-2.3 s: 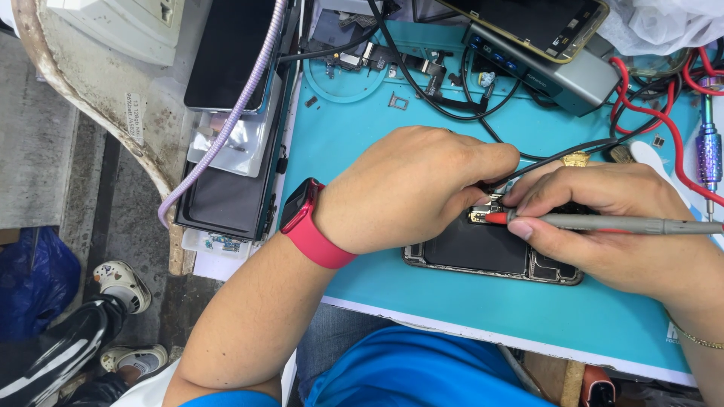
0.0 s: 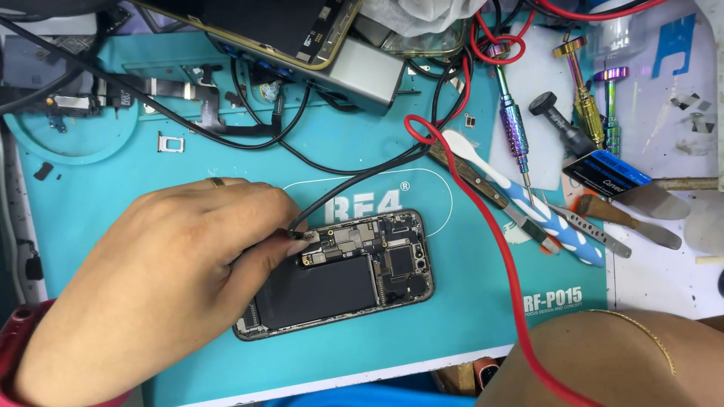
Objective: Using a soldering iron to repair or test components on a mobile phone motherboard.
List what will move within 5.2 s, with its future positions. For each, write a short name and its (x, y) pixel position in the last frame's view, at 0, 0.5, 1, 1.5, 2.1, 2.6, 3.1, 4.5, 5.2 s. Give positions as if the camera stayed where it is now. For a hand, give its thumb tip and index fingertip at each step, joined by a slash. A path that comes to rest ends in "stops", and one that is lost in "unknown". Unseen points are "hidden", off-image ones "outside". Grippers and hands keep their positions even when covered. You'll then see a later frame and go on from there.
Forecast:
grey and red multimeter probe with red lead: hidden hidden hidden (477, 188) (475, 197) (468, 205) (466, 208) (469, 204) (470, 201)
black multimeter probe with black lead: (290, 232) (297, 235) (306, 232) stops
left hand: (285, 240)/(259, 251) (285, 242)/(262, 252) (300, 240)/(265, 252) (299, 239)/(279, 234) (298, 243)/(281, 238) (295, 243)/(280, 241) stops

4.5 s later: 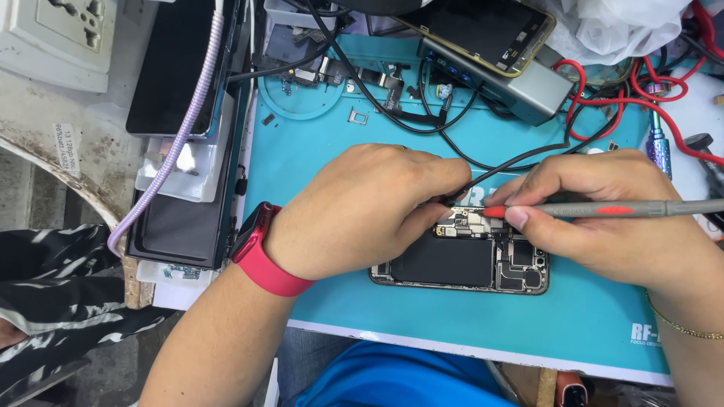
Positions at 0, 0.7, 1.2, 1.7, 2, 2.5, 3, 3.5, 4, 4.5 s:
grey and red multimeter probe with red lead: (604, 209) (604, 207) (606, 207) (608, 206) (608, 206) (611, 206) (614, 206) (641, 211) (603, 220) (597, 221)
right hand: (511, 213)/(514, 216) (512, 211)/(516, 215) (513, 211)/(516, 217) (514, 211)/(519, 218) (514, 211)/(519, 219) (517, 210)/(519, 217) (517, 209)/(519, 217) (532, 210)/(560, 213) (501, 219)/(534, 231) (499, 223)/(526, 231)

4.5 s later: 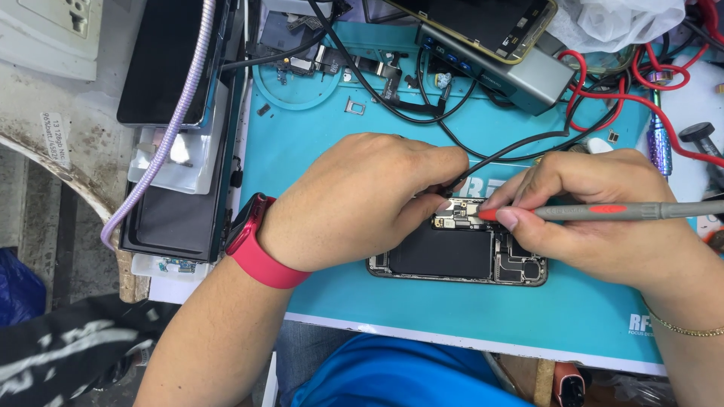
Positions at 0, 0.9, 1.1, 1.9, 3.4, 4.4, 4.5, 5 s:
grey and red multimeter probe with red lead: (597, 211) (598, 211) (599, 211) (602, 211) (609, 208) (638, 200) (632, 202) (591, 223)
right hand: (499, 215)/(526, 222) (499, 215)/(529, 224) (499, 214)/(531, 225) (502, 213)/(534, 224) (509, 211)/(539, 220) (530, 198)/(542, 196) (531, 201)/(530, 190) (496, 227)/(512, 232)

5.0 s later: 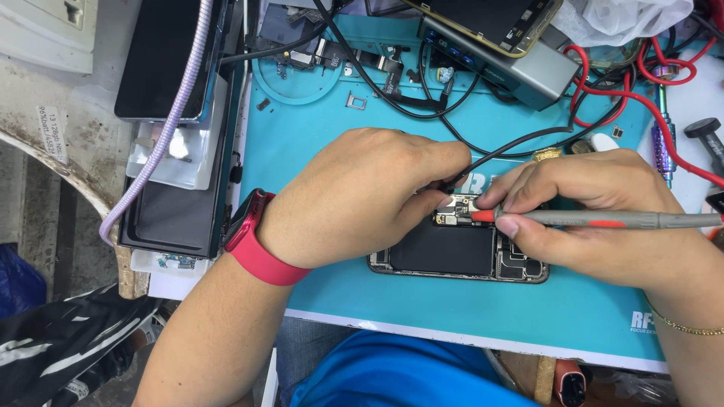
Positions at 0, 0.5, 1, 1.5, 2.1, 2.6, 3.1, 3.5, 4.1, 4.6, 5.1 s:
grey and red multimeter probe with red lead: (595, 218) (590, 219) (590, 220) (592, 218) (592, 218) (592, 221) (595, 219) (597, 218) (599, 217) (600, 217) (582, 211)
right hand: (498, 223)/(514, 228) (498, 225)/(508, 226) (497, 224)/(510, 228) (499, 224)/(511, 224) (499, 224)/(511, 226) (499, 224)/(517, 230) (499, 223)/(518, 226) (501, 220)/(521, 227) (503, 221)/(522, 227) (505, 221)/(521, 225) (493, 236)/(518, 204)

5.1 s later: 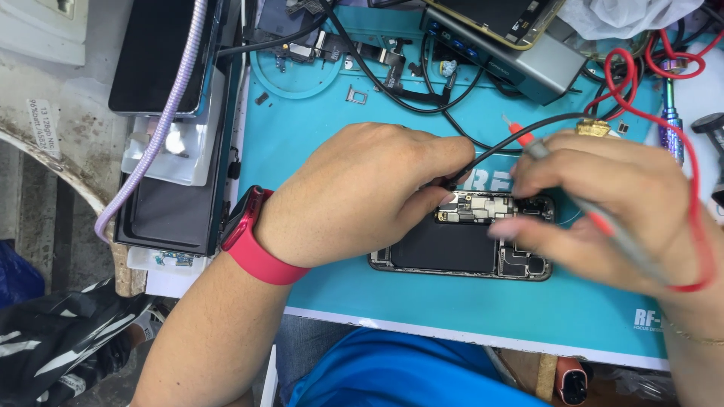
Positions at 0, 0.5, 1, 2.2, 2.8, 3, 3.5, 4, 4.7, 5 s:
grey and red multimeter probe with red lead: (588, 209) (556, 198) (580, 186) (644, 202) (596, 217) stops
right hand: (496, 235)/(522, 202) (478, 230)/(521, 179) (500, 199)/(538, 165) (563, 180)/(520, 171) (490, 211)/(523, 222) (489, 210)/(521, 223) stops

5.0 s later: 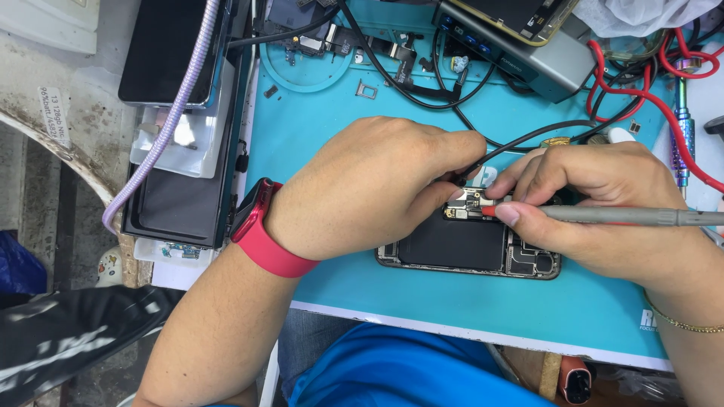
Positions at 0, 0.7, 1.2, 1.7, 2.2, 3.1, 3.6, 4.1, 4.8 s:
grey and red multimeter probe with red lead: (605, 215) (607, 214) (607, 215) (608, 213) (609, 213) (614, 213) (617, 214) (618, 209) (634, 217)
right hand: (498, 210)/(528, 220) (499, 210)/(530, 220) (499, 210)/(532, 221) (501, 210)/(534, 222) (502, 210)/(535, 221) (506, 208)/(542, 220) (508, 210)/(544, 222) (507, 206)/(544, 216) (516, 213)/(506, 205)

